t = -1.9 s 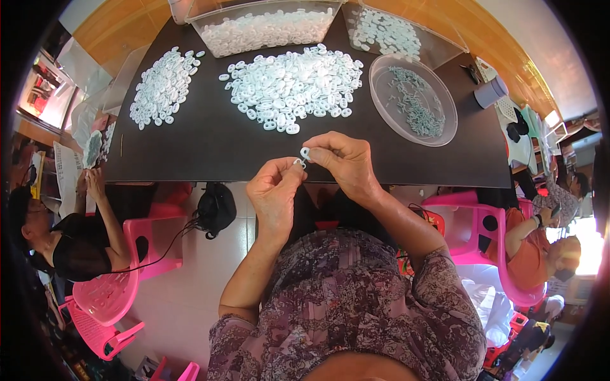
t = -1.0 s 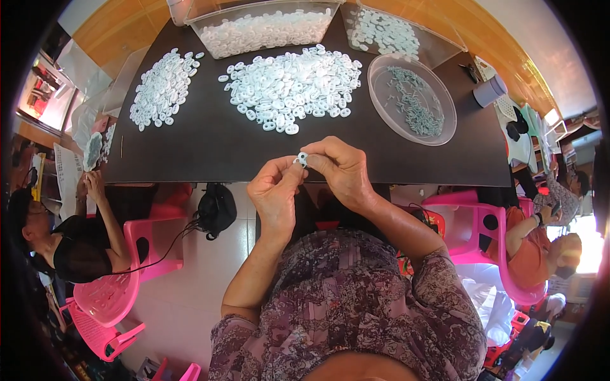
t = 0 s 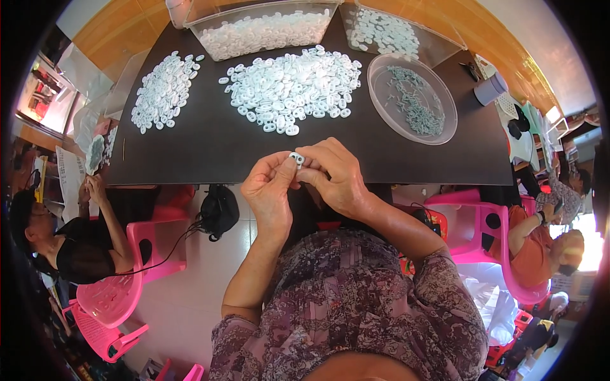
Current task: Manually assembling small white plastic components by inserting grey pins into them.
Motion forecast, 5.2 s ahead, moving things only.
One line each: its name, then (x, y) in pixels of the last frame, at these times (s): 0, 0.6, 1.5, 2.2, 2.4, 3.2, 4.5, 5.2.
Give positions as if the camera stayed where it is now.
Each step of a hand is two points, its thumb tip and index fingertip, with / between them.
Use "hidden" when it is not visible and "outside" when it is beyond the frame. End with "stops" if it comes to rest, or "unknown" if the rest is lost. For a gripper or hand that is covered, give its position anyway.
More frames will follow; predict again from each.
white oval two-hole plastic shell: (298, 158) (302, 160) (316, 165) (314, 167) (315, 168) (310, 162) hidden hidden
white plastic insert with grey pin: (295, 160) (297, 160) (312, 164) (310, 166) (311, 167) (306, 162) hidden hidden
left hand: (290, 158)/(291, 153) (295, 163)/(294, 151) (304, 168)/(304, 155) (301, 167)/(305, 156) (302, 168)/(305, 157) (297, 164)/(300, 152) (286, 138)/(289, 123) (301, 134)/(301, 130)
right hand: (304, 171)/(302, 155) (307, 169)/(307, 152) (317, 174)/(323, 155) (314, 175)/(321, 156) (313, 174)/(320, 157) (313, 168)/(316, 157) (377, 65)/(376, 59) (391, 100)/(389, 94)

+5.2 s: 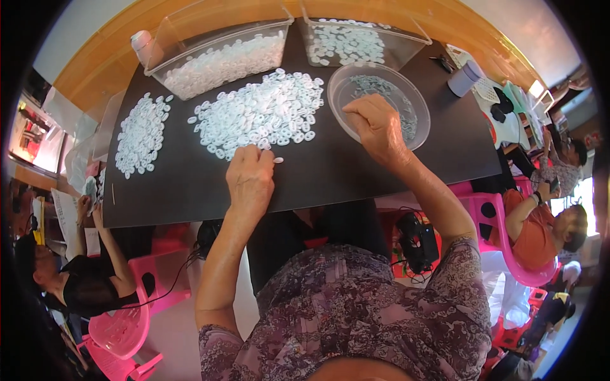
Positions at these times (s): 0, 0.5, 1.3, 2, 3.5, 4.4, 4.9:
small white plastic insert: hidden hidden (290, 175) (293, 186) (256, 178) (195, 113) (241, 193)
small grey pin: hidden hidden (331, 145) (298, 185) (262, 176) (201, 112) (247, 192)
left hand: (269, 163)/(268, 160) (273, 160)/(273, 152) (292, 176)/(291, 172) (295, 185)/(296, 182) (255, 176)/(257, 173) (192, 116)/(199, 106) (239, 193)/(242, 188)
right hand: (353, 115)/(349, 109) (357, 116)/(354, 113) (339, 145)/(338, 141) (304, 185)/(305, 179) (291, 192)/(291, 186) (270, 260)/(255, 256) (291, 159)/(295, 154)

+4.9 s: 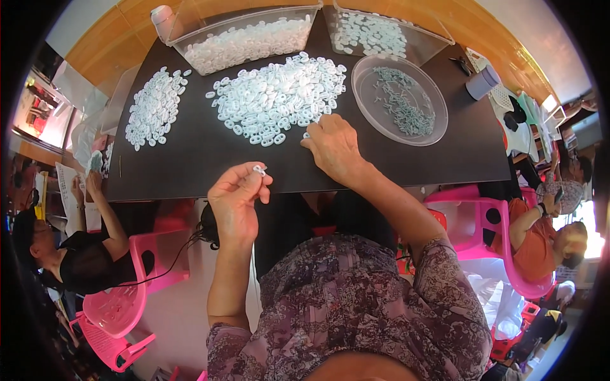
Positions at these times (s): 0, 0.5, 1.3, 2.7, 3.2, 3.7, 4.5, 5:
small white plastic insert: (257, 170) (283, 168) (288, 171) (290, 174) (295, 176) (300, 175) (295, 171) (294, 174)
small grey pin: (264, 170) (290, 167) (294, 169) hidden hidden hidden hidden hidden
white oval two-hole plastic shell: (307, 136) (305, 154) (299, 162) (293, 170) (297, 171) stops
left hand: (256, 170)/(259, 165) (281, 169)/(283, 161) (290, 171)/(291, 166) (294, 176)/(288, 162) (299, 176)/(295, 162) (297, 173)/(299, 166) (289, 171)/(293, 165) (291, 176)/(290, 167)
right hand: (309, 142)/(314, 136) (310, 151)/(305, 150) (306, 160)/(298, 159) (304, 169)/(297, 164) (306, 170)/(299, 166) (308, 172)/(302, 165) (304, 180)/(304, 164) (299, 185)/(303, 165)

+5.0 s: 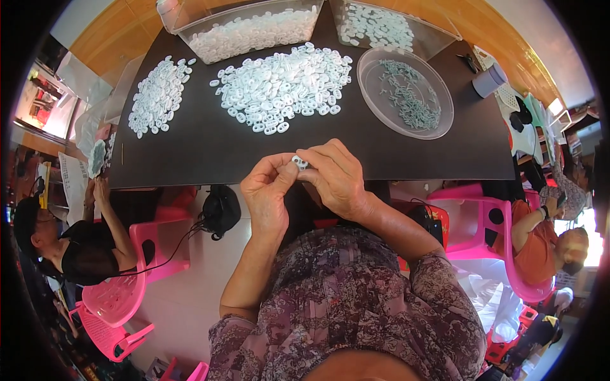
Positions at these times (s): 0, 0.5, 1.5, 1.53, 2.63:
left hand: (293, 164)/(293, 156) (293, 170)/(292, 155) (286, 179)/(287, 166) (287, 179)/(288, 167) (279, 174)/(280, 162)
right hand: (302, 174)/(306, 154) (300, 178)/(305, 160) (293, 182)/(300, 164) (293, 183)/(301, 164) (300, 171)/(301, 157)

